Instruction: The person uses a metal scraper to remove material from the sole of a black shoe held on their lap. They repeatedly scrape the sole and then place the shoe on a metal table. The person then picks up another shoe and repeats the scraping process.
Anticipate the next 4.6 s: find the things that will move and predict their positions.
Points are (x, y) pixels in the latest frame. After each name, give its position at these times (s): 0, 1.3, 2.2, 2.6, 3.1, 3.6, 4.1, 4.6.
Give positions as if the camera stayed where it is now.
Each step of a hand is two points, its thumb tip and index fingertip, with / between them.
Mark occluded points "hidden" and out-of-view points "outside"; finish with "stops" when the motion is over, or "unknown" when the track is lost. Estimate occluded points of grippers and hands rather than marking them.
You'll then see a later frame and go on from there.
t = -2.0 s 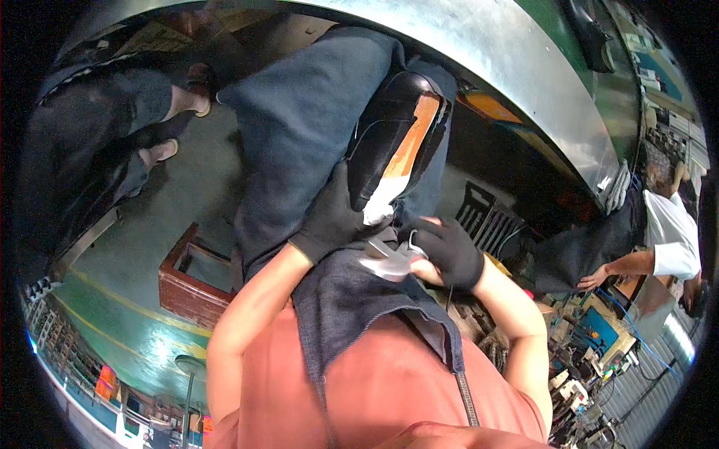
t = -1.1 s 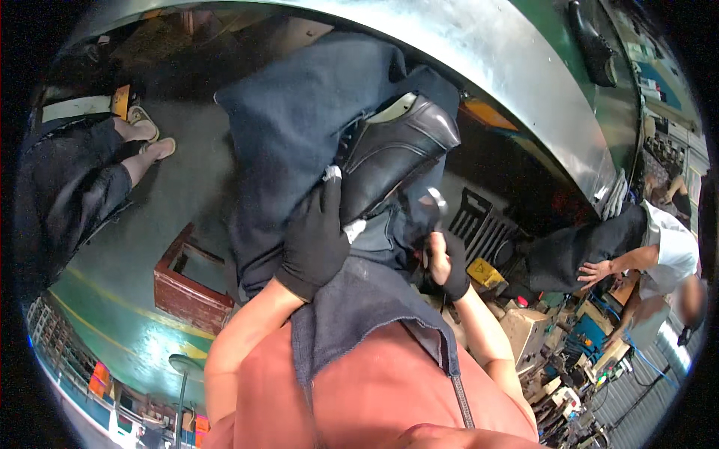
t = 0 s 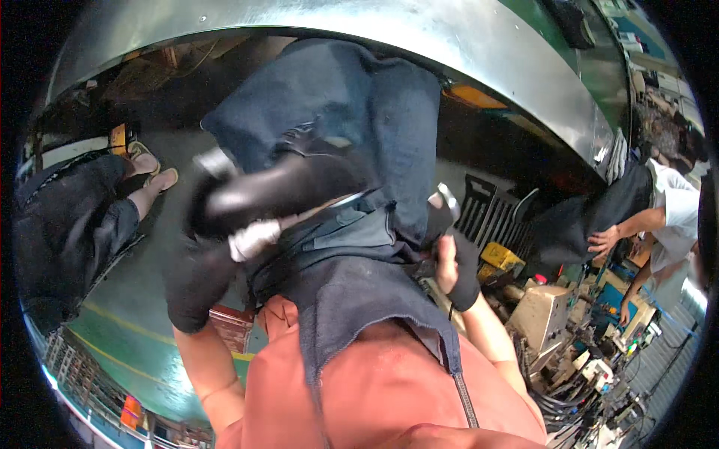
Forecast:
metal scraper tool (lasting pliers): (446, 213) (402, 170) (365, 242) (401, 180) (400, 138) (392, 120) (423, 169) (375, 163)
black leather shoe: (286, 189) (362, 134) (367, 132) (356, 137) outside outside stops
black leather shoe: hidden hidden hidden hidden outside outside (358, 160) (415, 149)
left hand: (269, 225)/(238, 158) (332, 119)/(359, 129) (384, 188)/(366, 126) (373, 188)/(362, 131) outside outside (289, 179)/(295, 101) (371, 73)/(391, 89)
right hand: (441, 235)/(430, 244) (422, 196)/(424, 200) (394, 239)/(413, 213) (411, 200)/(412, 207) (405, 149)/(392, 171) (398, 128)/(392, 124) (426, 184)/(409, 208) (393, 181)/(353, 178)

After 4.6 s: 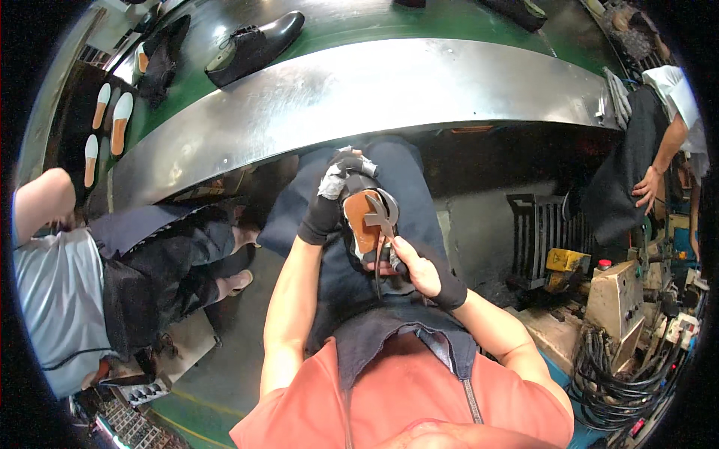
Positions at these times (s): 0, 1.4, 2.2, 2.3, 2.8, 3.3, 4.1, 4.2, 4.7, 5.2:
metal scraper tool (lasting pliers): (383, 228) (390, 275) (411, 309) (405, 302) (394, 274) (381, 240) (431, 322) (419, 315) (409, 202) (425, 232)
black leather shoe: (366, 219) (370, 231) (379, 254) (372, 249) (379, 284) (357, 222) (378, 272) (363, 254) (371, 221) (382, 202)
left hand: (346, 171)/(369, 173) (345, 209)/(378, 209) (371, 217)/(379, 224) (338, 214)/(361, 213) (362, 250)/(369, 239) (357, 192)/(355, 173) (364, 269)/(382, 235) (307, 237)/(356, 219) (366, 237)/(351, 222) (383, 215)/(359, 191)
right hand: (398, 237)/(373, 244) (383, 288)/(369, 263) (394, 312)/(383, 292) (392, 313)/(382, 292) (401, 313)/(393, 301) (387, 252)/(380, 269) (420, 329)/(413, 312) (411, 318)/(408, 305) (415, 213)/(410, 224) (430, 227)/(440, 245)

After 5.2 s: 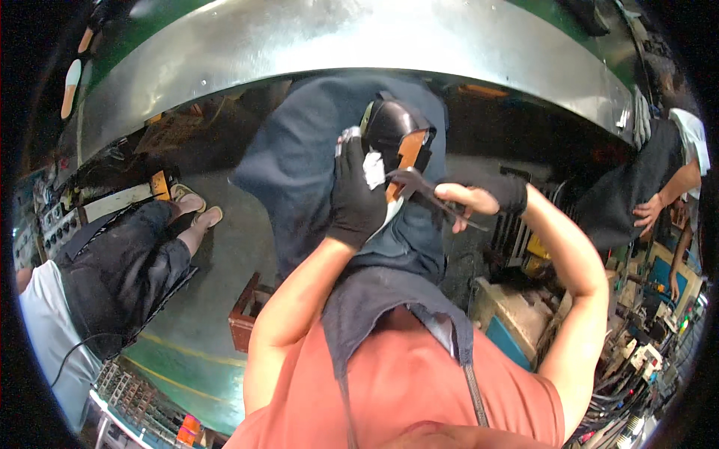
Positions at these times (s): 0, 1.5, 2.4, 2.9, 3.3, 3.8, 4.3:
metal scraper tool (lasting pliers): (427, 193) (374, 263) (421, 205) (403, 199) (395, 198) (422, 190) (425, 186)
black leather shoe: (393, 152) (382, 169) (388, 165) (383, 147) (378, 149) (386, 153) (387, 159)
left hand: (381, 165)/(356, 133) (390, 233)/(365, 192) (383, 215)/(361, 172) (366, 176)/(344, 151) (354, 157)/(368, 164) (380, 160)/(363, 132) (375, 150)/(381, 143)
right hand: (436, 188)/(441, 210) (402, 277)/(418, 254) (442, 219)/(451, 221) (429, 207)/(440, 201) (418, 216)/(424, 216) (446, 207)/(461, 202) (444, 209)/(453, 215)

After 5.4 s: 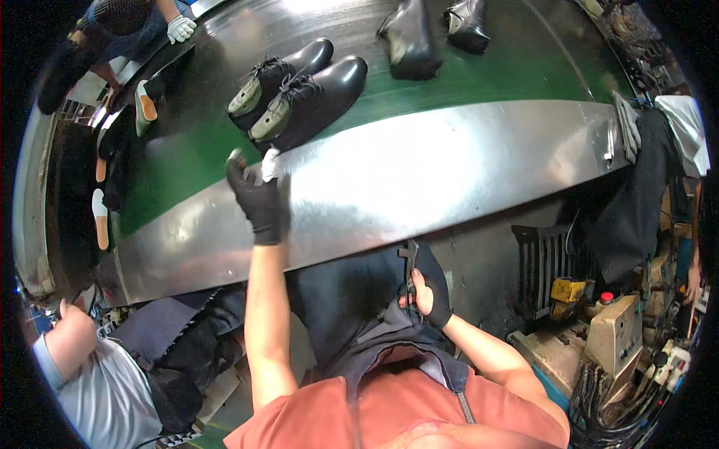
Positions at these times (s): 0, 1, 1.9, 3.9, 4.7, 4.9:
metal scraper tool (lasting pliers): (409, 269) (413, 283) (389, 339) (412, 331) (410, 345) (407, 340)
black leather shoe: (311, 103) (312, 249) (371, 353) (387, 314) (390, 312) (390, 305)
left hand: (271, 154)/(243, 152) (271, 286)/(248, 255) (370, 325)/(377, 310) (384, 319)/(377, 299) (402, 351)/(380, 330) (384, 331)/(387, 321)
right hand: (416, 271)/(399, 293) (422, 286)/(405, 298) (402, 357)/(390, 368) (420, 331)/(433, 336) (421, 354)/(431, 347) (425, 348)/(436, 341)

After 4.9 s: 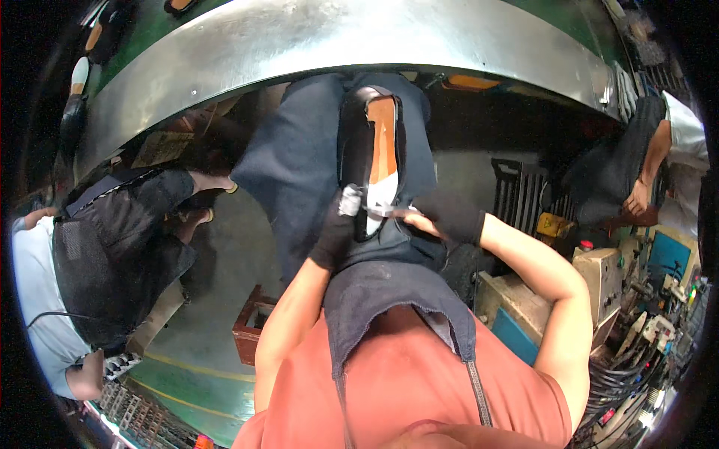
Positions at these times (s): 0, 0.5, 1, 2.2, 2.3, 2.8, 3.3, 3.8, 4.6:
metal scraper tool (lasting pliers): (389, 210) (404, 193) (431, 209) (384, 202) (398, 171) (391, 189) (415, 184) (423, 199) (390, 151)
black leather shoe: (374, 159) (377, 162) (345, 183) (361, 147) (363, 147) (360, 150) (368, 156) (350, 162) outside
left hand: (361, 195)/(364, 189) (368, 218)/(365, 191) (324, 228)/(298, 177) (350, 165)/(337, 138) (341, 145)/(356, 140) (365, 156)/(352, 131) (365, 144)/(366, 134) (360, 165)/(345, 139) outside
right hand: (412, 219)/(423, 218) (416, 212)/(425, 210) (452, 221)/(458, 220) (406, 216)/(412, 209) (414, 194)/(421, 198) (414, 208)/(432, 202) (432, 202)/(439, 207) (427, 212)/(414, 232) (395, 150)/(385, 172)

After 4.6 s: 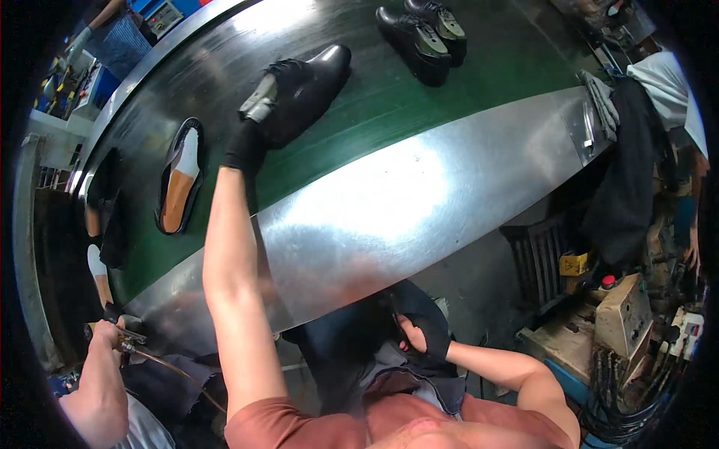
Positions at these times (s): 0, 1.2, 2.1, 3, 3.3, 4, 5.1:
metal scraper tool (lasting pliers): (395, 317) (424, 344) (383, 380) hidden hidden (389, 342) (401, 376)
black leather shoe: (298, 93) (354, 403) (365, 385) (393, 417) (394, 417) (373, 359) (376, 337)
left hand: (269, 105)/(265, 98) (337, 395)/(318, 381) (308, 359)/(353, 340) (338, 433)/(383, 404) (348, 419)/(384, 404) (357, 357)/(349, 342) (380, 371)/(358, 353)
right hand: (399, 319)/(397, 334) (434, 353)/(420, 363) (395, 387)/(387, 393) (429, 423)/(411, 415) (426, 424)/(407, 414) (398, 345)/(401, 356) (413, 386)/(419, 373)

